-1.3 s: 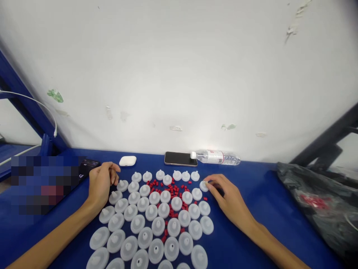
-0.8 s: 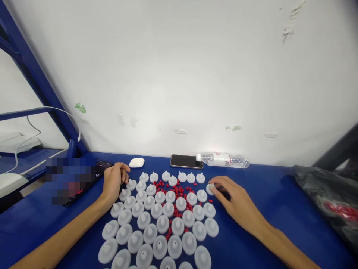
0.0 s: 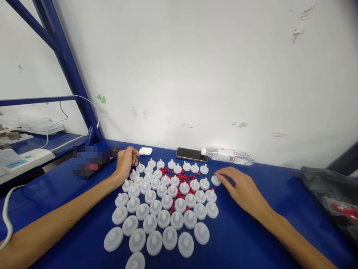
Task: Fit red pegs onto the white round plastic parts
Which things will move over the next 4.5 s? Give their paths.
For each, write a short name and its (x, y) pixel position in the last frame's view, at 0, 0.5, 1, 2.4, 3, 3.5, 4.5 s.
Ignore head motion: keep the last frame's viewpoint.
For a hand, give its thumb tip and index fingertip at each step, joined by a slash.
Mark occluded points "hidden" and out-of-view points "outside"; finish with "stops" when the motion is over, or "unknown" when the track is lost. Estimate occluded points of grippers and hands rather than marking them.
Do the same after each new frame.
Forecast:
left hand: (134, 142)/(137, 153) (137, 144)/(139, 151) (138, 146)/(140, 151) stops

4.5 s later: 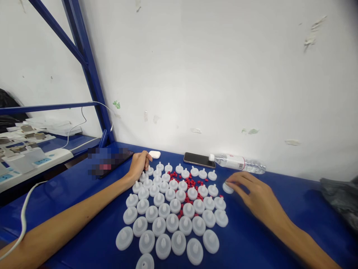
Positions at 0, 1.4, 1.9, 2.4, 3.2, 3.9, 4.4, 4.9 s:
left hand: (150, 149)/(151, 157) (152, 150)/(152, 156) (151, 149)/(151, 159) (151, 149)/(152, 157) (151, 148)/(152, 157) (143, 151)/(153, 153) (148, 148)/(157, 152) (154, 152)/(154, 149)
right hand: (231, 183)/(228, 183) (228, 187)/(223, 166) (231, 186)/(224, 167) (231, 183)/(223, 175) (230, 185)/(224, 183) stops

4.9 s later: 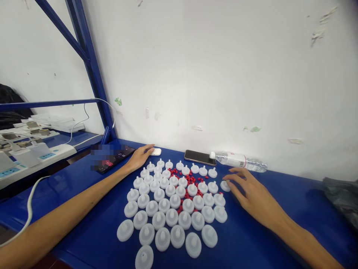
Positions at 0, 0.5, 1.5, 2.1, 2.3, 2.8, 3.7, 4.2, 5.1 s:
white earbud case: (156, 151) (154, 152) (160, 166) (154, 152) stops
white round plastic part: (219, 200) (219, 200) (219, 200) (219, 200) (219, 200) (219, 200) (219, 200) (223, 199) (226, 206)
white round plastic part: (161, 164) (161, 164) (170, 171) stops
left hand: (154, 149)/(155, 146) (155, 156)/(155, 147) (161, 165)/(163, 163) (155, 153)/(154, 149) (155, 153)/(153, 153) (153, 146)/(154, 150) (148, 142)/(147, 148) (150, 144)/(148, 149) (150, 144)/(148, 151)
right hand: (230, 182)/(224, 180) (230, 182)/(224, 180) (229, 183)/(224, 181) (229, 183)/(223, 182) (229, 182)/(224, 181) (228, 184)/(224, 181) (225, 190)/(219, 188) (224, 190)/(220, 191) (229, 176)/(225, 176)

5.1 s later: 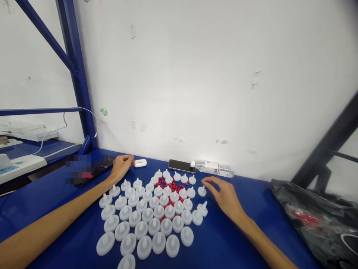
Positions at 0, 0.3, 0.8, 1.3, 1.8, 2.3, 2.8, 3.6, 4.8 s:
white round plastic part: (202, 191) (202, 191) (200, 191) (203, 183) (205, 185) (204, 187) (206, 186) (208, 196) hidden
small red peg: hidden hidden (205, 186) (209, 179) (208, 179) hidden hidden hidden hidden
right hand: (205, 182)/(202, 183) (203, 184)/(200, 186) (201, 188)/(199, 189) (206, 180)/(203, 181) (205, 181)/(201, 180) (204, 180)/(199, 179) (204, 179)/(201, 179) (204, 181)/(203, 190) (196, 199)/(189, 198)

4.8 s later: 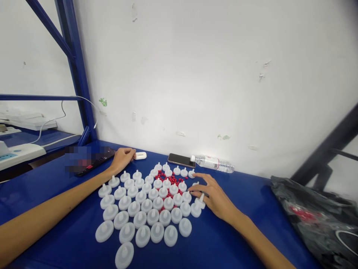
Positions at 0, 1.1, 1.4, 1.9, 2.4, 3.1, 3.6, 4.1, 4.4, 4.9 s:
white round plastic part: (196, 188) (196, 187) (196, 187) (196, 187) (196, 188) (198, 181) (203, 176) (208, 177) (209, 176) (207, 180)
small red peg: hidden hidden hidden hidden (198, 184) (200, 179) (206, 174) (206, 185) stops
right hand: (195, 192)/(188, 191) (201, 181)/(198, 180) (202, 181)/(198, 181) (199, 184)/(195, 183) (197, 186)/(194, 182) (200, 180)/(197, 177) (204, 174)/(202, 173) (212, 171)/(207, 173) (211, 173)/(212, 172) (208, 172)/(207, 178)

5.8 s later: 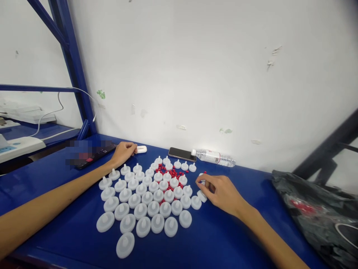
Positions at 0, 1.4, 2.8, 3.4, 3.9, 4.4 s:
white round plastic part: (202, 196) (197, 191) (196, 191) (198, 174) (192, 180) (193, 180)
left hand: (140, 144)/(136, 150) (154, 160)/(155, 162) (166, 192)/(166, 195) stops
right hand: (199, 184)/(197, 186) (196, 186)/(198, 189) (196, 187)/(197, 188) (201, 177)/(199, 176) (195, 185)/(192, 180) (196, 183)/(193, 176)

